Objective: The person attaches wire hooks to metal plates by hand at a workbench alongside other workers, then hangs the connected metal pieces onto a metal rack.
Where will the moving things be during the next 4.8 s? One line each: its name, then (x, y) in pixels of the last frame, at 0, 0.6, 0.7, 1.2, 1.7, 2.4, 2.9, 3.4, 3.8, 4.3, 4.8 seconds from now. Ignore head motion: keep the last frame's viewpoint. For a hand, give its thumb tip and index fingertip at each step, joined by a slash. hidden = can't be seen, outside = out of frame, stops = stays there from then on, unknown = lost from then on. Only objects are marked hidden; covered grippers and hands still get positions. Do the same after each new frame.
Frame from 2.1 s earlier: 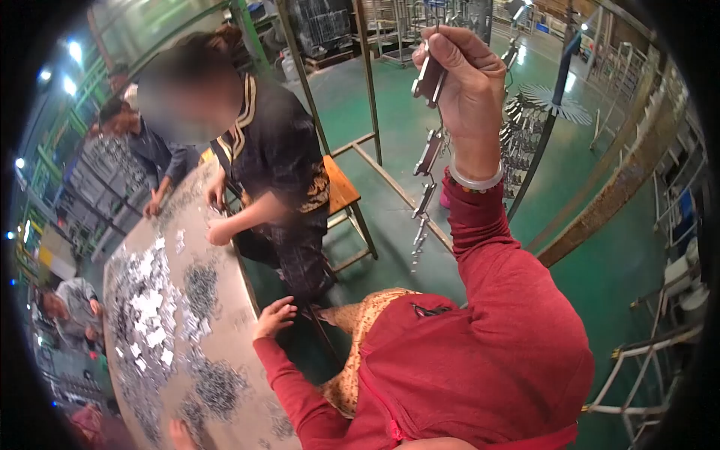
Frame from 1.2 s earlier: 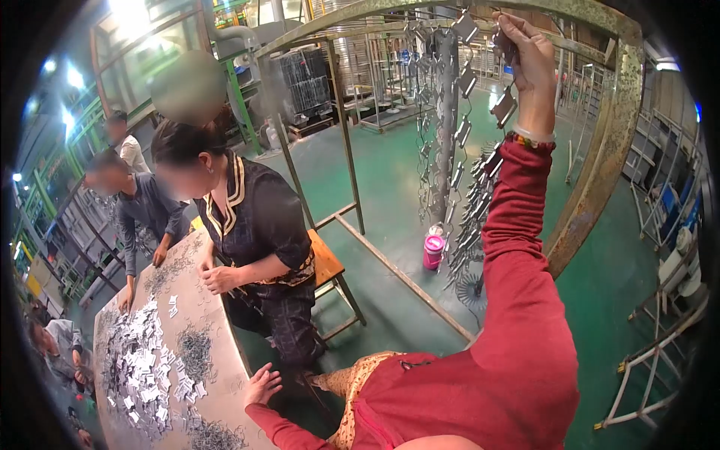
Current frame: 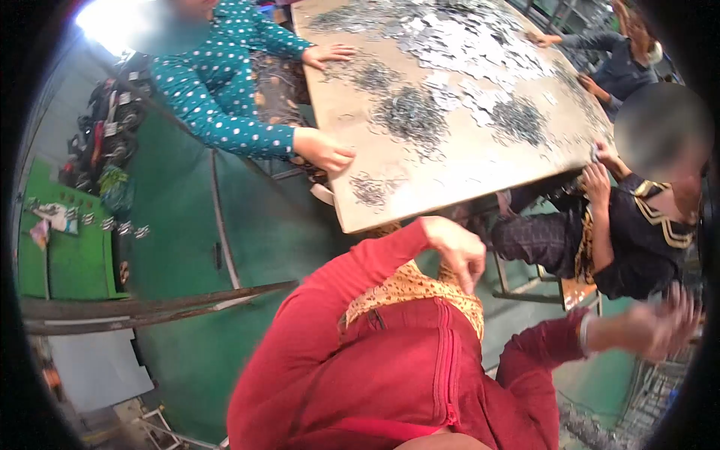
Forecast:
flat metal plate: hidden hidden hidden (491, 149) (481, 121) (458, 164) (460, 167) (465, 169) (472, 182) (471, 179) (482, 198)
flat metal plate: hidden hidden hidden hidden hidden hidden hidden hidden (454, 96) (477, 129) (498, 159)
wire hook: hidden hidden hidden hidden hidden (452, 143) (453, 151) (463, 164) (469, 177) (472, 165) (482, 182)
left hand: (467, 298)/(465, 286) (372, 101)/(368, 99) (373, 104)/(371, 103) (379, 96)/(378, 96) (399, 83)/(400, 82) (449, 139)/(451, 139) (449, 149)/(454, 154) (456, 170)/(460, 166) (466, 185)/(465, 183) (468, 170)/(470, 170) (480, 188)/(480, 186)
right hand: (676, 274)/(686, 271) (623, 210)/(624, 201) (611, 203)/(610, 193) (496, 142)/(494, 131) (481, 127)/(483, 117) (463, 168)/(463, 154) (467, 173)/(464, 162) (485, 151)/(482, 139) (456, 110)/(446, 100) (487, 131)/(484, 128) (503, 168)/(503, 154)

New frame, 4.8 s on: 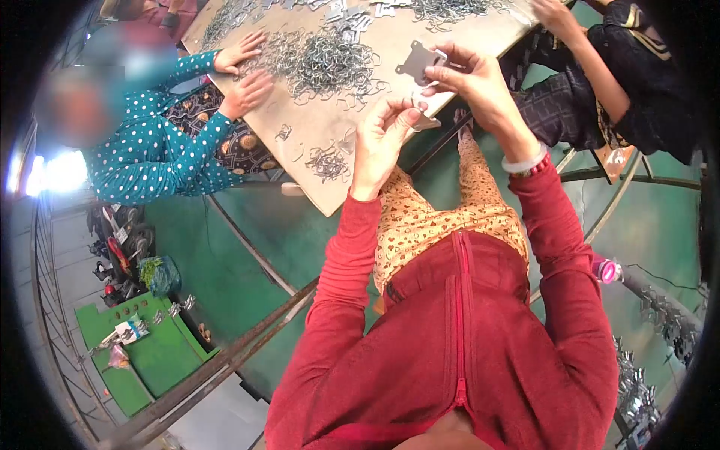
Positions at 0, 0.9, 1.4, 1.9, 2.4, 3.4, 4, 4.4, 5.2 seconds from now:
flat metal plate: (420, 63) (475, 133) (477, 121) (472, 126) (475, 134) (415, 127) (429, 136) hidden hidden
flat metal plate: hidden hidden hidden hidden hidden (365, 21) (402, 65) (424, 110) (422, 119)
wire hook: hidden hidden (416, 118) (458, 103) (455, 113) (412, 124) (416, 127) (424, 119) hidden
left hand: (414, 112)/(416, 109) (480, 155)/(476, 145) (413, 115)/(418, 109) (457, 118)/(457, 112) (454, 125)/(454, 123) (420, 134)/(408, 128) (422, 140)/(413, 135) (428, 130)/(423, 126) (361, 111)/(358, 102)
right hand: (430, 71)/(425, 53) (485, 143)/(488, 125) (486, 131)/(491, 116) (481, 137)/(485, 123) (476, 146)/(476, 134) (375, 23)/(356, 18) (415, 63)/(414, 63) (421, 96)/(425, 87) (436, 129)/(442, 118)

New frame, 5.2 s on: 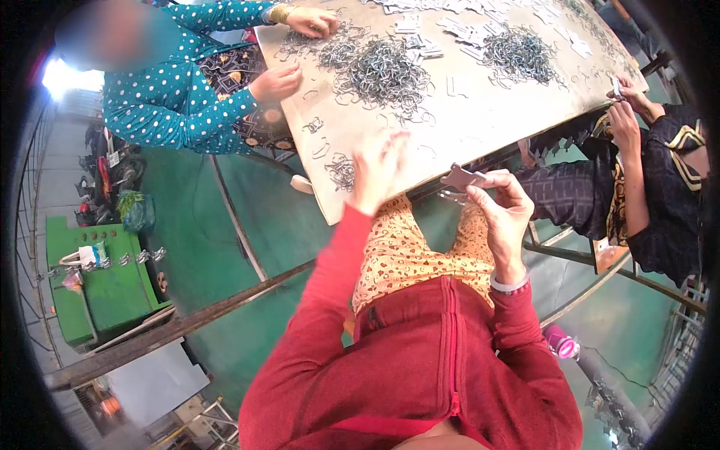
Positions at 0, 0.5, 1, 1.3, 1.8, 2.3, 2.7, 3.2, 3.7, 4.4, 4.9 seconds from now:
flat metal plate: (461, 179) (483, 188) (489, 202) (500, 191) (497, 183) (503, 194) (493, 202) (468, 192) hidden hidden hidden
flat metal plate: (457, 85) (457, 85) (457, 85) (457, 85) (457, 85) (457, 85) (457, 85) (450, 92) (476, 156) (466, 170) (471, 176)
wire hook: hidden hidden hidden (420, 66) (493, 165) (492, 172) (488, 186) (460, 175) (466, 170) hidden hidden
wire hook: hidden hidden hidden hidden hidden hidden hidden hidden hidden (329, 97) (415, 133)
left hand: (403, 143)/(404, 133) (379, 108)/(375, 107) (423, 85)/(422, 80) (421, 76)/(416, 72) (488, 166)/(491, 161) (491, 182)/(492, 181) (482, 196)/(479, 194) (454, 183)/(455, 180) (462, 184)/(460, 179) (325, 103)/(329, 98) (409, 137)/(413, 134)
right hand: (470, 193)/(480, 186) (487, 201)/(498, 194) (492, 220)/(507, 210) (504, 207)/(520, 197) (503, 198)/(514, 190) (500, 209)/(509, 201) (473, 89)/(471, 78) (462, 92)/(459, 80) (480, 151)/(480, 143) (478, 181)/(484, 164) (484, 186)/(489, 174)

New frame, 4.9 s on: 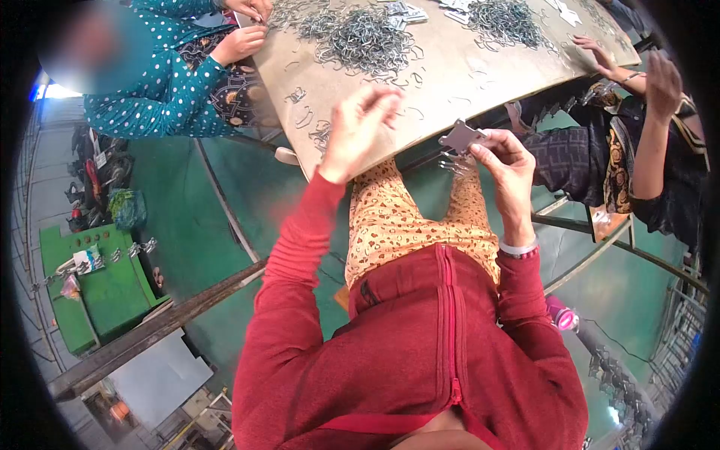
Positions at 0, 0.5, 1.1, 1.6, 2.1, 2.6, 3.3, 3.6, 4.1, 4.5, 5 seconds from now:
flat metal plate: hidden hidden (406, 12) (435, 45) (467, 117) (463, 113) (481, 118) (486, 125) (493, 127) (494, 146) (508, 158)
wire hook: (399, 96) (450, 127) (459, 129) hidden hidden hidden hidden hidden hidden hidden hidden
left hand: (394, 99)/(397, 97) (446, 126)/(449, 125) (457, 142)/(454, 134) (444, 140)/(449, 132) (455, 138)/(457, 136) (329, 41)/(330, 31) (306, 33)/(305, 27) (317, 30)/(317, 24) outside (412, 47)/(416, 37) (242, 41)/(250, 31)
right hand: (474, 147)/(479, 135) (470, 158)/(474, 146) (428, 27)/(415, 12) (449, 45)/(447, 45) (477, 108)/(479, 99) (486, 126)/(492, 115) (501, 134)/(507, 123) (505, 141)/(512, 130) (510, 142)/(517, 130) (508, 157)/(513, 146) (526, 169)/(532, 155)

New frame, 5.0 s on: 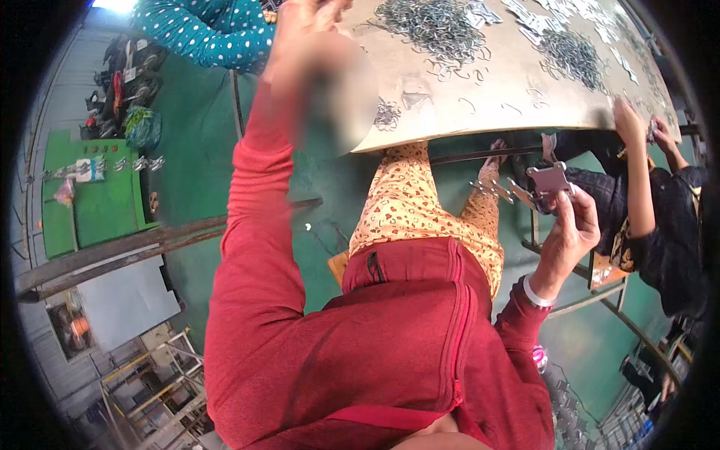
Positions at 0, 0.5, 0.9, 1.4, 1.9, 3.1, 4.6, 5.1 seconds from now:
flat metal plate: (549, 180) (552, 182) (544, 177) (549, 163) (545, 163) (542, 160) hidden hidden
flat metal plate: hidden hidden hidden hidden hidden hidden (518, 123) (521, 143)
wire hook: hidden hidden hidden (361, 24) (483, 66) hidden (509, 163) hidden
left hand: outside (334, 55)/(341, 50) (350, 71)/(347, 67) (359, 25)/(354, 24) (476, 63)/(476, 65) (535, 179)/(536, 164) (501, 175)/(502, 167) (506, 179)/(506, 172)
right hand: (560, 195)/(569, 186) (564, 199)/(573, 191) (556, 194)/(566, 185) (561, 179)/(570, 173) (553, 177)/(558, 169) (531, 83)/(529, 69) (525, 133)/(528, 118) (533, 149)/(540, 141)

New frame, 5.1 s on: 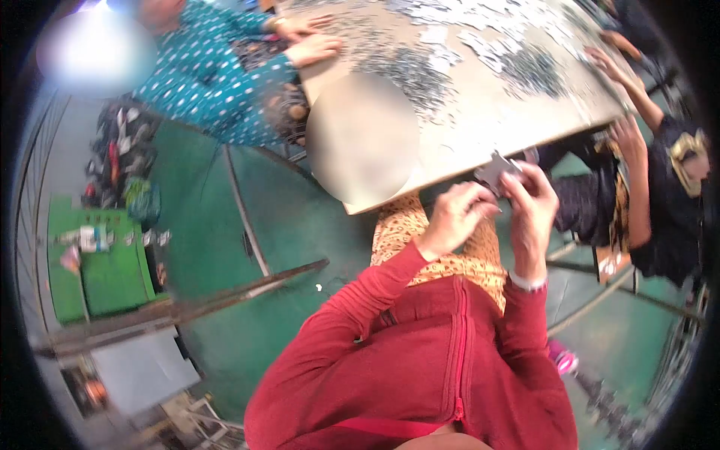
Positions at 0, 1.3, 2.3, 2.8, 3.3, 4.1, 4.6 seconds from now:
flat metal plate: (496, 173) (493, 187) (501, 178) (493, 185) hidden hidden hidden
flat metal plate: hidden hidden hidden (439, 50) (464, 67) (489, 143) (475, 165)
wire hook: hidden (464, 126) (500, 167) hidden hidden hidden hidden
left hand: (490, 209)/(489, 203) (461, 139)/(461, 138) (493, 184)/(493, 178) (492, 188)/(488, 181) (475, 187)/(475, 182) (469, 183)/(468, 178) (346, 85)/(349, 81)
right hand: (507, 176)/(512, 167) (502, 197)/(509, 193) (525, 146)/(519, 137) (444, 57)/(436, 45) (476, 66)/(472, 59) (488, 152)/(501, 109) (480, 171)/(482, 161)

